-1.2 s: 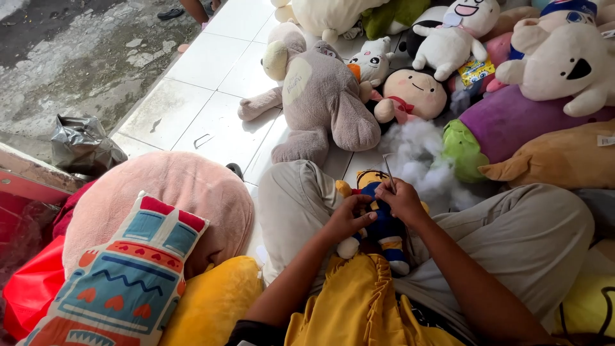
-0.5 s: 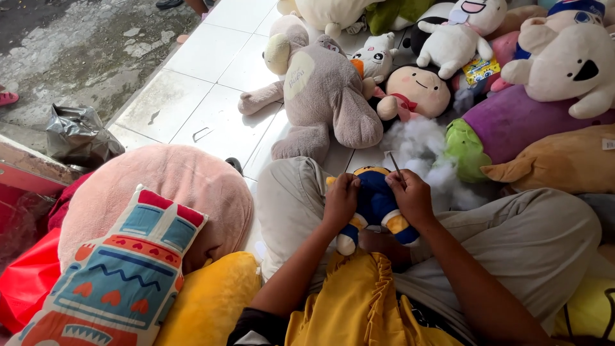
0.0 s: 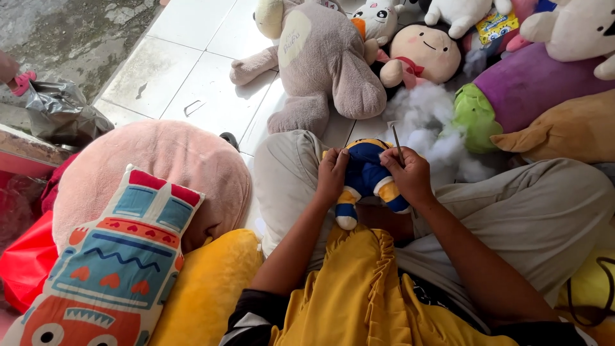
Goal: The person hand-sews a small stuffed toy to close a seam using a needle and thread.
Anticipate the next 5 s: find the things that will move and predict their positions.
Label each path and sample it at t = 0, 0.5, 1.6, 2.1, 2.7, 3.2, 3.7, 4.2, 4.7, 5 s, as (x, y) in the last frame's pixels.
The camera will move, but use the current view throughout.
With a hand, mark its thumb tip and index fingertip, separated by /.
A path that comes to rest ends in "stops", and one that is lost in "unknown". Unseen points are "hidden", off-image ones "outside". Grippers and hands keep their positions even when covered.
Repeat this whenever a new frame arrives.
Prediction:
small yellow plush toy in blue outfit: (366, 174) (364, 173) (366, 174) (365, 173) (365, 174) (363, 175) (365, 174) (366, 174) (376, 185) (376, 190)
long thin metal rod: (400, 153) (398, 185) (397, 189) (399, 188) (385, 188) (391, 175) (408, 189) (404, 190) (413, 165) (402, 177)
left hand: (343, 151)/(347, 160) (351, 154)/(352, 162) (364, 165)/(360, 167) (363, 164)/(360, 167) (363, 166)/(360, 166) (354, 157)/(353, 162) (364, 164)/(361, 164) (367, 169)/(366, 165) (369, 155)/(368, 156) (371, 160)/(369, 161)
right hand: (385, 155)/(385, 156) (372, 172)/(376, 172) (375, 171)/(373, 167) (371, 172)/(378, 177) (360, 186)/(371, 185) (378, 171)/(373, 167) (381, 183)/(381, 176) (379, 188)/(381, 182) (400, 168)/(388, 162) (385, 177)/(378, 171)

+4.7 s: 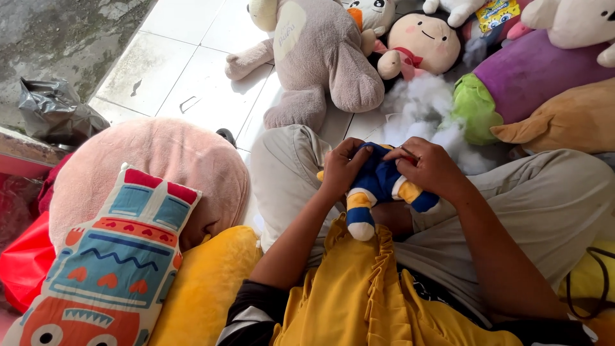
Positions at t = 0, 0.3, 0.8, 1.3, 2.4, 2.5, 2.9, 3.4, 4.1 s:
small yellow plush toy in blue outfit: (376, 178) (376, 183) (373, 173) (364, 159) stops
long thin metal rod: (413, 157) (402, 169) (398, 172) (406, 150) (396, 177) (397, 178) (395, 166) (400, 174) (421, 150)
left hand: (368, 147)/(367, 148) (370, 152)/(368, 154) (370, 151)/(368, 149) (352, 139)/(350, 139) (360, 152)/(359, 153) (361, 153)/(361, 154) (351, 146)/(351, 149) (356, 149)/(355, 150) (351, 143)/(355, 139)
right hand: (399, 160)/(387, 154) (384, 170)/(377, 163) (384, 169)/(384, 166) (388, 147)/(387, 143) (381, 170)/(379, 161) (381, 173)/(378, 164) (379, 154)/(370, 150) (378, 166)/(374, 161) (435, 140)/(411, 130)

